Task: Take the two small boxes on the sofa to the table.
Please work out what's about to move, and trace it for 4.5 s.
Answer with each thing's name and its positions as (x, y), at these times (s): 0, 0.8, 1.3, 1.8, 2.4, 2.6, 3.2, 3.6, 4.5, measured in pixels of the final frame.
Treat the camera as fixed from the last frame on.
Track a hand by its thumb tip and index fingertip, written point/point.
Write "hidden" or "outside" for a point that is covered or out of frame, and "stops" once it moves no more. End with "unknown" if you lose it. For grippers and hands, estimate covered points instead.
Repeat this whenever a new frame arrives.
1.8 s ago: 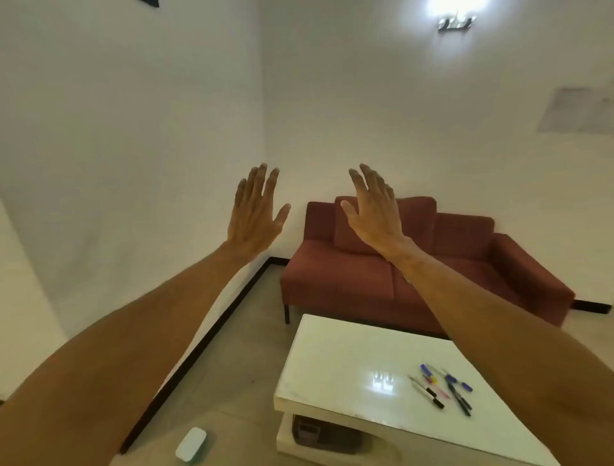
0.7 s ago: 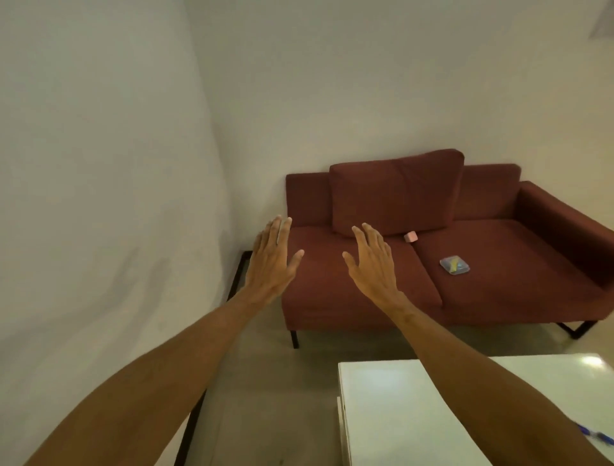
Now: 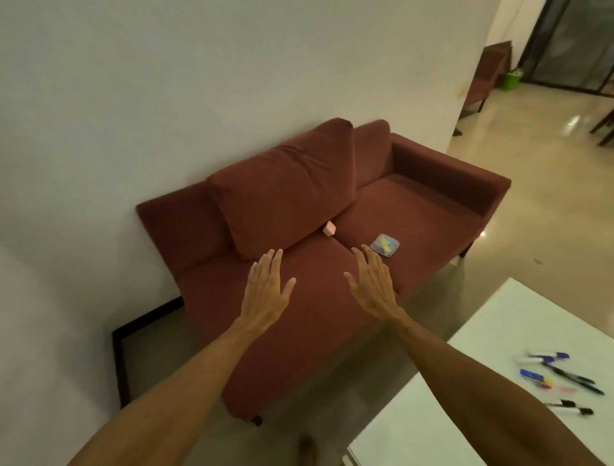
small pink box: (329, 229) (329, 229) (329, 229) (329, 226) (374, 236) (394, 252) (462, 370) (496, 394) (479, 345)
square box with grey-blue lid: (385, 245) (385, 245) (385, 245) (381, 243) (403, 244) (426, 266) (497, 427) (523, 458) (499, 377)
left hand: (292, 278)/(278, 249) (336, 222)/(329, 209) (342, 228)/(331, 225) (337, 229)/(322, 228) (379, 241)/(368, 232) (399, 260)/(388, 249) (465, 384)/(457, 361) (498, 410)/(487, 384) (480, 359)/(489, 341)
right hand: (347, 273)/(356, 250) (374, 229)/(387, 221) (377, 245)/(386, 233) (376, 253)/(382, 233) (389, 247)/(411, 234) (410, 261)/(436, 261) (504, 425)/(504, 431) (525, 458)/(519, 465) (475, 361)/(507, 375)

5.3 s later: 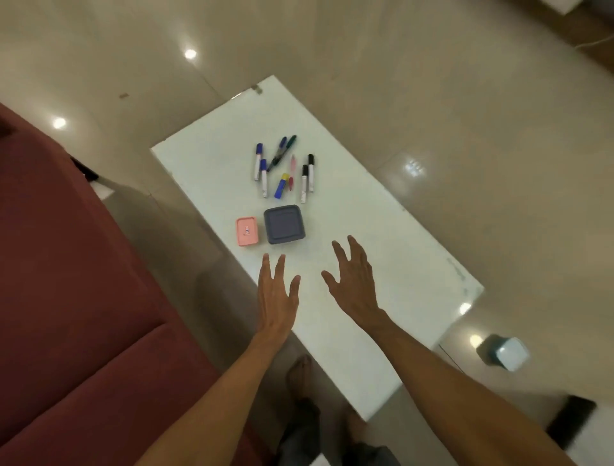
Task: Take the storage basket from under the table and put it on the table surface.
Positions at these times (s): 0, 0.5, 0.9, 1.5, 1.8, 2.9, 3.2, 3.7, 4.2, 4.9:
grey perforated storage basket: hidden hidden hidden hidden hidden (434, 233) (434, 233) (395, 254) (439, 223) (446, 203)
mauve pen holder with compartments: hidden hidden hidden hidden hidden hidden hidden (403, 276) (449, 242) (477, 217)
left hand: (298, 276)/(283, 256) (494, 341)/(471, 314) outside/(598, 321) (612, 194)/(571, 188) (554, 160)/(526, 160) (516, 197)/(504, 212) (446, 244)/(444, 257) (418, 281)/(412, 286) (471, 242)/(467, 252) (503, 216)/(500, 232)
right hand: (326, 271)/(337, 243) (543, 341)/(549, 312) outside outside (584, 132)/(563, 119) (475, 164)/(457, 169) (404, 211)/(390, 212) (362, 238)/(356, 238) (413, 193)/(406, 198) (428, 151)/(419, 160)

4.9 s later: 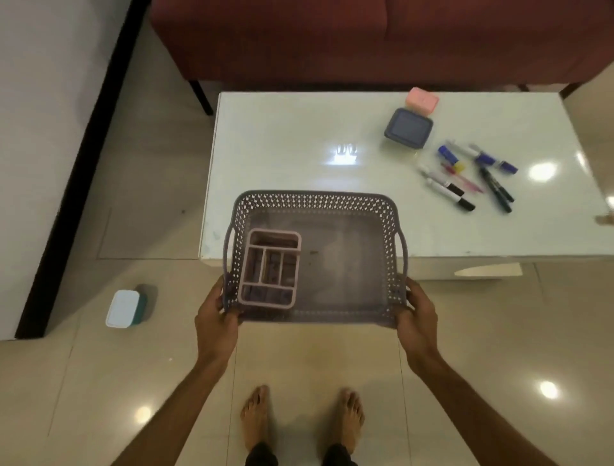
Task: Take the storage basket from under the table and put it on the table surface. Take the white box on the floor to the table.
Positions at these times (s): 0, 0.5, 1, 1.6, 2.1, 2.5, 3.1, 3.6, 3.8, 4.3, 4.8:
grey perforated storage basket: (316, 257) (317, 172) (311, 170) stops
mauve pen holder with compartments: (271, 269) (280, 182) (281, 175) stops
teal box with white lid: (126, 308) (126, 308) (126, 308) (126, 308) (126, 308) (126, 308) (112, 292) (311, 241) (397, 231) (433, 209) (434, 204)
left hand: (245, 298)/(233, 272) (251, 211)/(255, 190) (249, 216)/(235, 192) (108, 299)/(101, 281) (63, 338)/(62, 329) (107, 311)/(103, 307) (87, 300)/(89, 286) (292, 251)/(288, 229) (379, 237)/(377, 219) (422, 215)/(415, 202) (416, 159)/(413, 151)
right hand: (396, 309)/(393, 277) (383, 199)/(380, 185) (374, 201)/(388, 195) (179, 269)/(182, 254) (107, 315)/(120, 305) (127, 309)/(147, 296) (121, 288)/(135, 269) (324, 236)/(336, 220) (413, 227)/(419, 215) (448, 208)/(445, 204) (456, 162)/(460, 155)

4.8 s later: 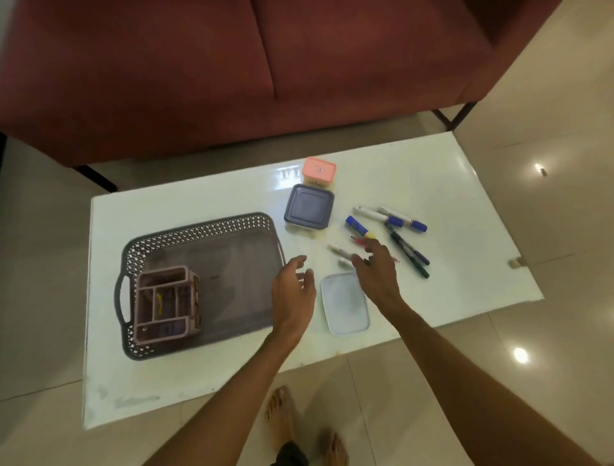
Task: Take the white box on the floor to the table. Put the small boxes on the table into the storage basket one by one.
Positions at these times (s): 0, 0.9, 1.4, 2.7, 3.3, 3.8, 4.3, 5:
small pink box: (319, 172) (319, 172) (319, 172) (319, 172) (320, 171) (282, 185) (178, 245) (161, 256)
square box with grey-blue lid: (309, 207) (306, 203) (246, 245) (246, 251) stops
left hand: (307, 270)/(305, 256) (290, 209)/(286, 196) (230, 254)/(213, 238) (265, 220)/(263, 204) (308, 159)/(298, 156) (270, 183)/(264, 176) (162, 246)/(154, 238) (128, 256)/(138, 256)
right hand: (354, 257)/(359, 243) (325, 208)/(331, 190) (275, 249)/(266, 233) (301, 222)/(301, 210) (333, 167)/(343, 165) (294, 184)/(296, 174) (189, 242)/(190, 233) (181, 254)/(181, 251)

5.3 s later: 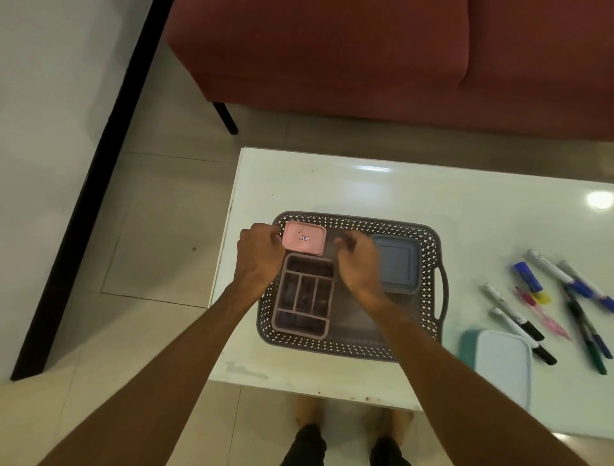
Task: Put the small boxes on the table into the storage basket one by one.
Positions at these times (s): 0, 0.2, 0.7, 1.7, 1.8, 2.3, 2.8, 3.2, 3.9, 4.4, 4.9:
teal box with white lid: (501, 366) (501, 366) (501, 366) (501, 366) (501, 366) (511, 352) (395, 320) (393, 328) stops
white marker with black cap: (525, 336) (525, 336) (525, 336) (525, 336) (525, 336) (525, 336) (525, 336) (525, 336) (525, 336) (525, 336) (536, 345)
left hand: (271, 236)/(278, 236) (270, 245)/(276, 239) (255, 267)/(263, 258) (509, 372)/(492, 349) (509, 378)/(480, 346) (503, 359)/(485, 331) (386, 347)/(366, 333) (379, 329)/(355, 312) (375, 325)/(363, 300) (487, 329)/(478, 304) (528, 323)/(536, 314)
right hand: (339, 240)/(338, 240) (330, 267)/(342, 265) (305, 287)/(309, 277) (547, 382)/(563, 367) (539, 383)/(552, 367) (540, 364)/(537, 337) (426, 308)/(403, 291) (408, 310)/(392, 298) (421, 335)/(414, 296) (507, 337)/(504, 310) (559, 362)/(555, 366)

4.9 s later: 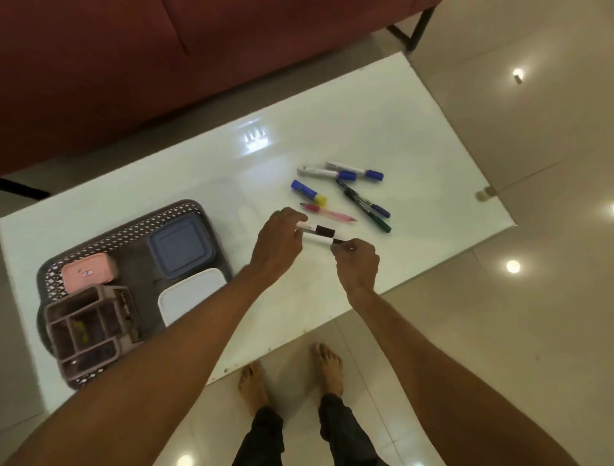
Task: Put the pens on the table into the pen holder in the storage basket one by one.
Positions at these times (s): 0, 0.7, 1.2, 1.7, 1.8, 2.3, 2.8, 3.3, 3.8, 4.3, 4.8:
white marker with black cap: (315, 229) (312, 228) (266, 227) (42, 339) (21, 363) (50, 380) (75, 373) (73, 362) (73, 362) hidden hidden
white marker with black cap: (328, 241) (328, 237) (305, 229) (113, 290) (86, 316) (88, 351) (91, 351) (62, 375) (62, 375) hidden hidden
white marker with blue cap: (328, 173) (328, 173) (328, 173) (328, 173) (328, 173) (328, 173) (328, 173) (328, 173) (328, 173) (334, 174) (316, 164)
left hand: (298, 231)/(304, 219) (302, 230)/(304, 223) (269, 234)/(265, 217) (48, 343)/(29, 335) (25, 367)/(7, 365) (51, 377)/(37, 372) (75, 373)/(55, 365) (127, 334)/(82, 307) (296, 206)/(291, 186) (324, 177)/(329, 166) (307, 167)/(310, 163)
right hand: (334, 247)/(335, 252) (316, 235)/(321, 243) (297, 229)/(301, 230) (105, 305)/(105, 291) (74, 332)/(76, 316) (87, 362)/(88, 349) (99, 363)/(101, 343) (156, 306)/(162, 282) (333, 201)/(339, 191) (372, 184)/(369, 165) (362, 169)/(358, 165)

